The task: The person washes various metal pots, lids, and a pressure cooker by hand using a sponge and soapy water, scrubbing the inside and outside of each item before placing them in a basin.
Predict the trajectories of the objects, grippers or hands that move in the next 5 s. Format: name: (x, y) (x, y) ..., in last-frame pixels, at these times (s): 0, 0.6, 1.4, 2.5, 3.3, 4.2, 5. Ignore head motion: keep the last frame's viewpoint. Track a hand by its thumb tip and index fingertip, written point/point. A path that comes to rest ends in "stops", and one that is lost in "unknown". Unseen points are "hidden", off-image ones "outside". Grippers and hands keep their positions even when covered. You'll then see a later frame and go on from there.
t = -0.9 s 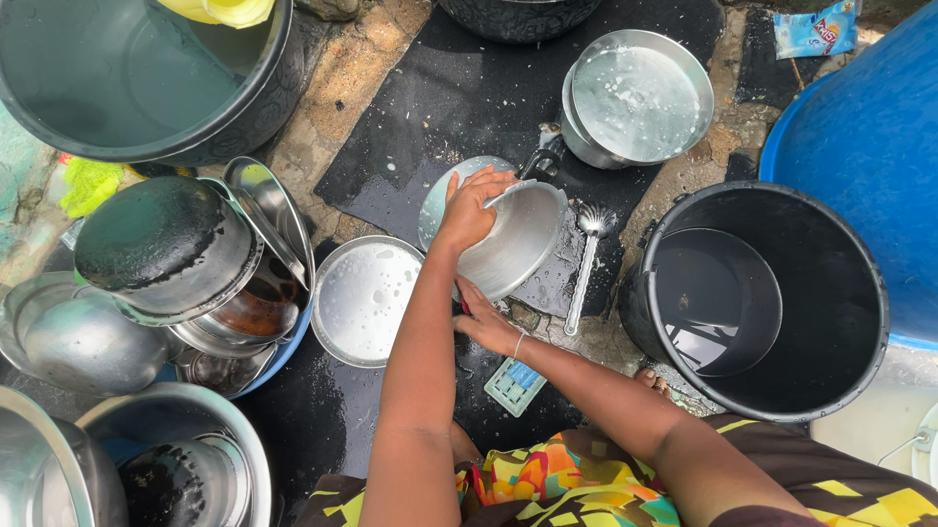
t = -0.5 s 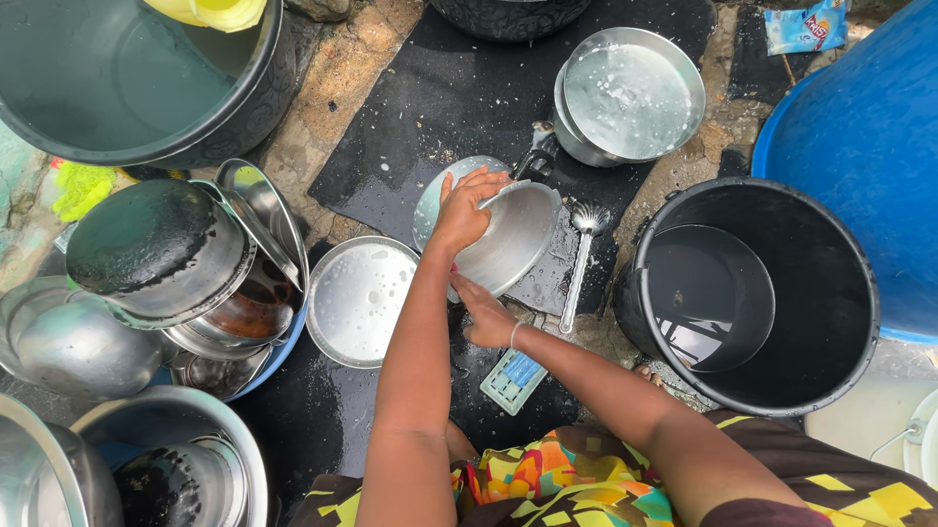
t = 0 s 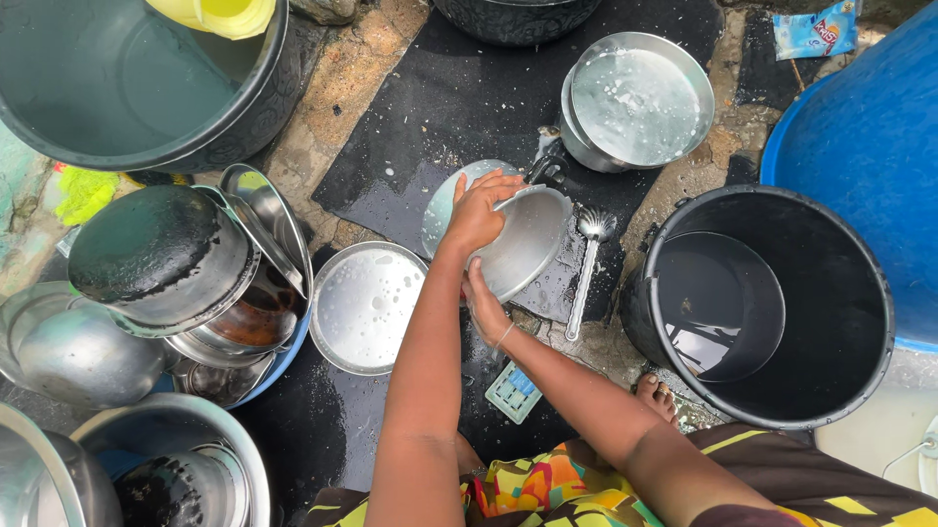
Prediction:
aluminium pressure cooker pot with black handles: (517, 242) (520, 242) (513, 237) (507, 235) (494, 239) (528, 265) (543, 265)
red scrubbing sponge: hidden hidden (497, 258) (461, 296) (487, 304) (597, 321) (597, 321)
left hand: (493, 218)/(525, 193) (496, 211)/(527, 188) (488, 202)/(513, 180) (472, 201)/(497, 170) (471, 205)/(490, 179) (539, 217)/(536, 203) (562, 241)/(573, 211)
right hand: (469, 279)/(451, 275) (458, 284)/(458, 275) (493, 272)/(488, 258) (474, 275)/(453, 269) (495, 268)/(488, 292) (647, 222)/(621, 237) (727, 198)/(690, 194)

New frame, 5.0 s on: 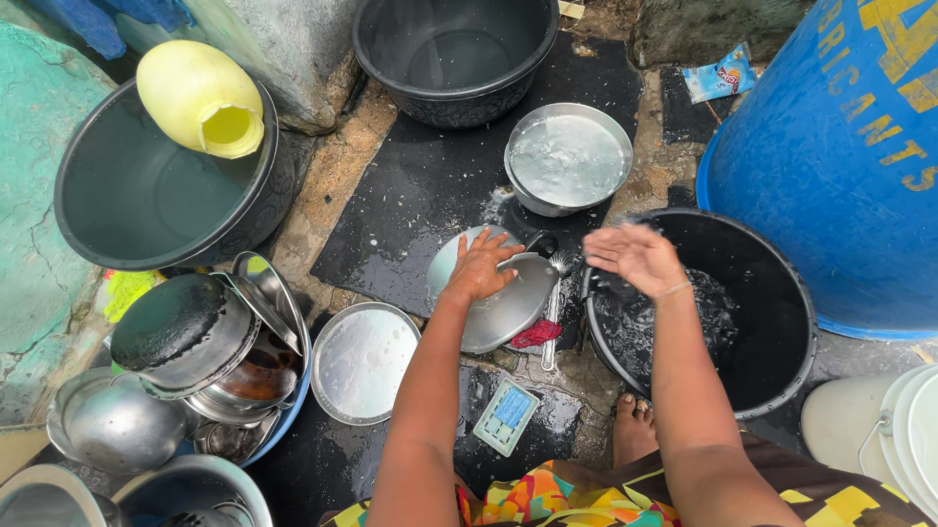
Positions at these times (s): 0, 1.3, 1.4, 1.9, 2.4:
aluminium pressure cooker pot with black handles: (503, 300) (498, 284) (499, 283) (493, 282) (477, 278)
left hand: (515, 277)/(522, 249) (502, 238)/(495, 231) (503, 238)/(495, 231) (492, 228)/(485, 223) (470, 241)/(477, 254)
right hand: (642, 218)/(613, 220) (680, 274)/(672, 268) (693, 283)/(684, 275) (568, 230)/(554, 214) (672, 277)/(663, 273)

